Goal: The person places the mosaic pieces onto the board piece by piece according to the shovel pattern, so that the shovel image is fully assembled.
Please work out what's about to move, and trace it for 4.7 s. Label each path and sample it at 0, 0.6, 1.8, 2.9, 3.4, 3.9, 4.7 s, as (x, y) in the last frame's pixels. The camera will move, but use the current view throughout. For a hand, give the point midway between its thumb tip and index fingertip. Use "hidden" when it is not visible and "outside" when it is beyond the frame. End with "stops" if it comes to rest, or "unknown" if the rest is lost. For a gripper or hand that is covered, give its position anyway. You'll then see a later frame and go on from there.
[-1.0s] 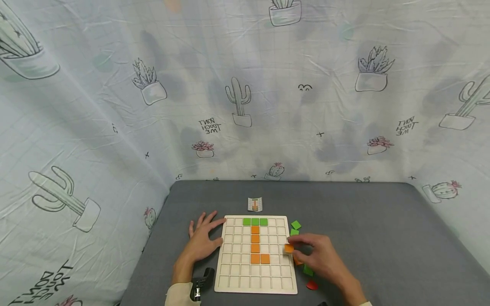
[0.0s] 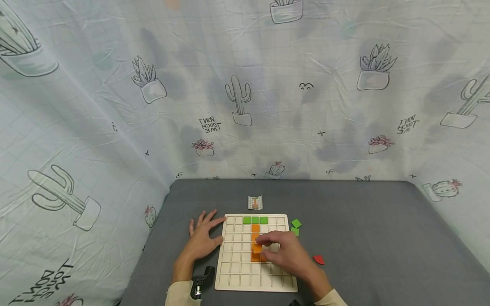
orange square tile: (257, 249) (248, 254) stops
right hand: (257, 251) (244, 257) (242, 258) (274, 253) (286, 254) (294, 259) (298, 260)

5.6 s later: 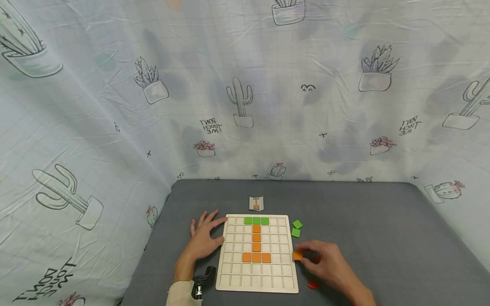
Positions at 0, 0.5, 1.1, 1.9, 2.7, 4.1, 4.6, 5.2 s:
orange square tile: (298, 256) (288, 256) (274, 261) (260, 268) stops
right hand: (296, 258) (286, 259) (273, 264) (257, 271) (253, 273) (263, 265) (281, 251) (296, 234)

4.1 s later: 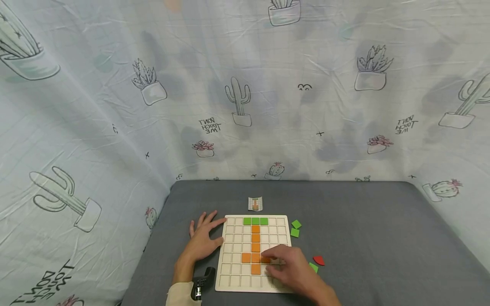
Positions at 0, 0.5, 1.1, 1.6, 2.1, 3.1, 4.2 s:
right hand: (262, 265) (280, 251) (295, 234) (297, 227) (297, 223) (294, 225) (299, 227)

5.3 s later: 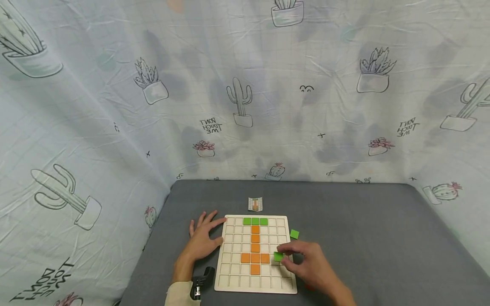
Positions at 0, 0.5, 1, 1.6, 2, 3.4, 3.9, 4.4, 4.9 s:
green square tile: (278, 257) (264, 271) (257, 278) stops
right hand: (277, 259) (262, 274) (254, 283) (252, 287) (250, 287) (294, 237) (300, 231) (297, 233) (294, 234)

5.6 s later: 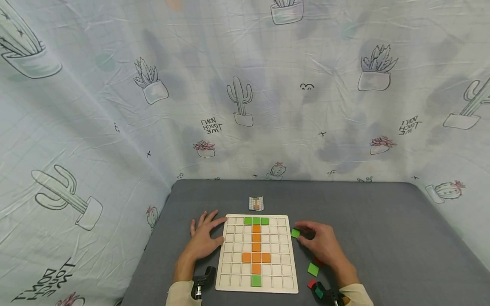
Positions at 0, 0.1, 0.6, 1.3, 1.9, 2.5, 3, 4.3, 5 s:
green square tile: (296, 233) (295, 233) (295, 233) (296, 234) (285, 246) (268, 258) (259, 262) (247, 268) (245, 268)
right hand: (294, 233) (295, 233) (294, 233) (296, 235) (285, 248) (268, 260) (258, 265) (243, 272) (242, 271)

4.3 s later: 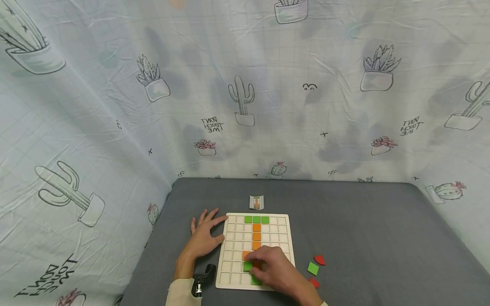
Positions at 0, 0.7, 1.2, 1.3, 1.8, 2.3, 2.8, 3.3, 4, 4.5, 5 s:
green square tile: (313, 269) (313, 269) (313, 269) (313, 269) (313, 269) (313, 269) (313, 269) (313, 269) (313, 268) (310, 265) (297, 263)
right hand: (244, 269) (243, 269) (247, 268) (250, 267) (270, 265) (296, 268) (316, 272) (317, 273) (312, 273) (309, 270) (296, 267)

